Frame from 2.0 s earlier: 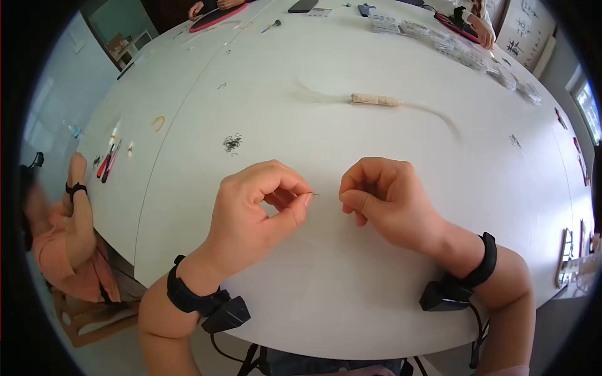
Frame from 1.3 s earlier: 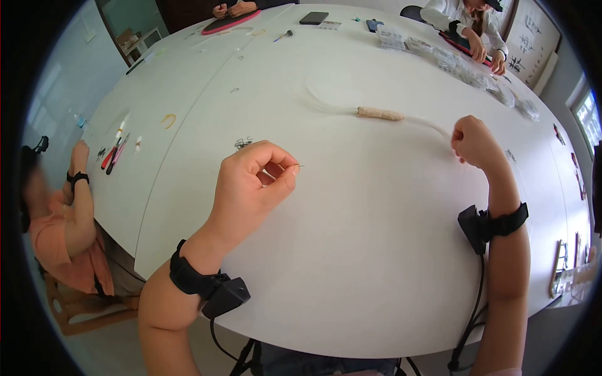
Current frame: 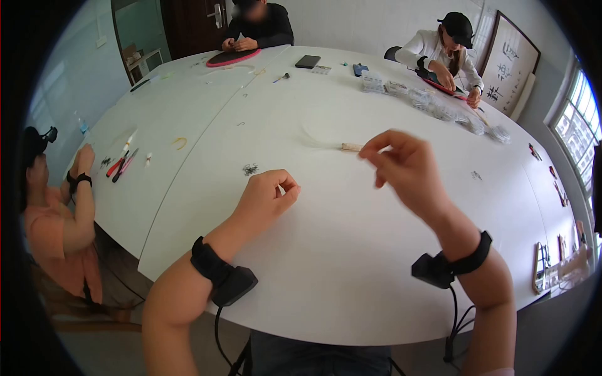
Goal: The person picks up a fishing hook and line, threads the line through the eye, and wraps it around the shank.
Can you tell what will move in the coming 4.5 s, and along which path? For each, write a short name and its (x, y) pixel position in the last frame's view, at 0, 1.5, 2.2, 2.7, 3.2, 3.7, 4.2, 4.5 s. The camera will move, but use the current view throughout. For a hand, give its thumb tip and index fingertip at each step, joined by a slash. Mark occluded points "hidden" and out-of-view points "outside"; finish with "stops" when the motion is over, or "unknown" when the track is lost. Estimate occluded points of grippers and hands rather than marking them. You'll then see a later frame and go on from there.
left hand: (296, 191)/(292, 194) (328, 233)/(329, 230) (320, 236)/(325, 227) stops
right hand: (368, 154)/(366, 157) (342, 229)/(341, 234) (343, 231)/(337, 235) (342, 232)/(341, 233) (344, 233)/(341, 233) (343, 236)/(337, 233) (342, 230)/(338, 231) (345, 229)/(341, 230)

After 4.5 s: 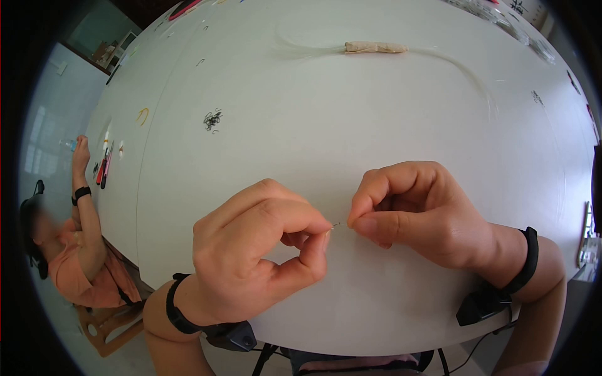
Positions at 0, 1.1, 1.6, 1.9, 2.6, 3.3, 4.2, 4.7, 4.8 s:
clear fishing line strand: (345, 224) (342, 230) (341, 235) (344, 228) (344, 221) (343, 229) hidden hidden hidden
left hand: (310, 235)/(318, 227) (312, 237)/(313, 230) (328, 236)/(324, 231) (331, 223)/(330, 231) (323, 218)/(317, 231) (333, 227)/(320, 233) (287, 160)/(277, 174) stops
right hand: (361, 220)/(354, 221) (360, 236)/(354, 230) (356, 240)/(353, 235) (357, 229)/(354, 230) (362, 217)/(355, 219) (355, 229)/(352, 229) unknown

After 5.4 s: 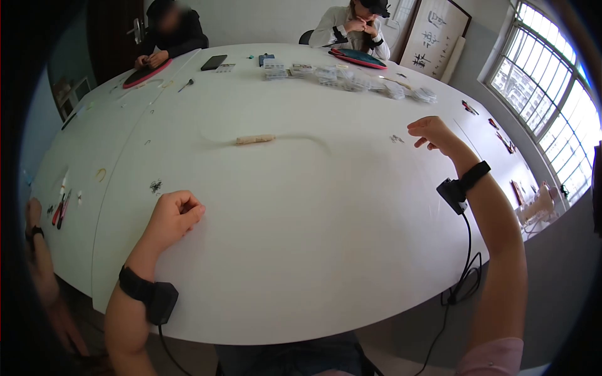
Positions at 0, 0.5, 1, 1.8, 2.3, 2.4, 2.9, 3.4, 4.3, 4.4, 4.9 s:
right hand: (410, 132)/(410, 130) (439, 198)/(430, 200) (503, 102)/(500, 105) (227, 144)/(231, 150) (253, 94)/(252, 101) (245, 68)/(244, 77) (186, 51)/(182, 59) (251, 143)/(250, 150) (251, 145)/(251, 150) (248, 148)/(249, 153) (238, 162)/(237, 168)

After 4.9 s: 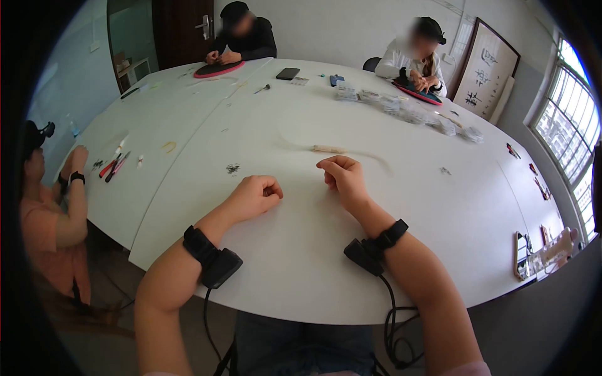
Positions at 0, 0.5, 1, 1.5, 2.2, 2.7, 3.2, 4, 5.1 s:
paper-wrapped bundle of fishing line: (328, 149) (328, 149) (328, 149) (328, 149) (328, 149) (327, 159) (299, 174) (290, 183) (349, 149)
left hand: (279, 196)/(277, 199) (284, 195)/(275, 203) (285, 194)/(275, 202) (284, 182)/(274, 200) (233, 158)/(235, 155) (265, 175)/(267, 174) (279, 171)/(285, 171) (279, 174)/(280, 179) (276, 259)/(270, 257)
right hand: (323, 163)/(319, 168) (307, 178)/(308, 182) (319, 164)/(316, 169) (331, 163)/(329, 168) (335, 166)/(329, 155) (327, 160)/(329, 152) (295, 172)/(294, 168) (281, 179)/(282, 184) (348, 148)/(343, 146)

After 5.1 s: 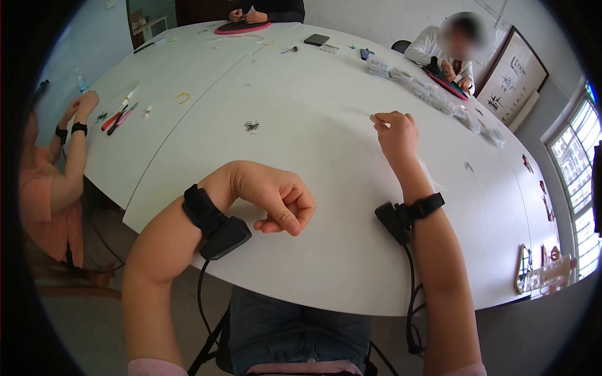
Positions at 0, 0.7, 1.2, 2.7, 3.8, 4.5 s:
paper-wrapped bundle of fishing line: (384, 123) (355, 111) stops
clear fishing line strand: hidden hidden hidden (326, 151) (317, 160) (319, 158)
left hand: (298, 235)/(290, 232) (305, 235)/(296, 232) (327, 202)/(317, 207) (316, 145)/(311, 152) (317, 155)/(315, 157) (317, 156)/(314, 158)
right hand: (381, 122)/(376, 119) (361, 130)/(356, 114) (362, 127)/(365, 113) (343, 143)/(339, 147) (320, 163)/(319, 164) (322, 159)/(320, 164)

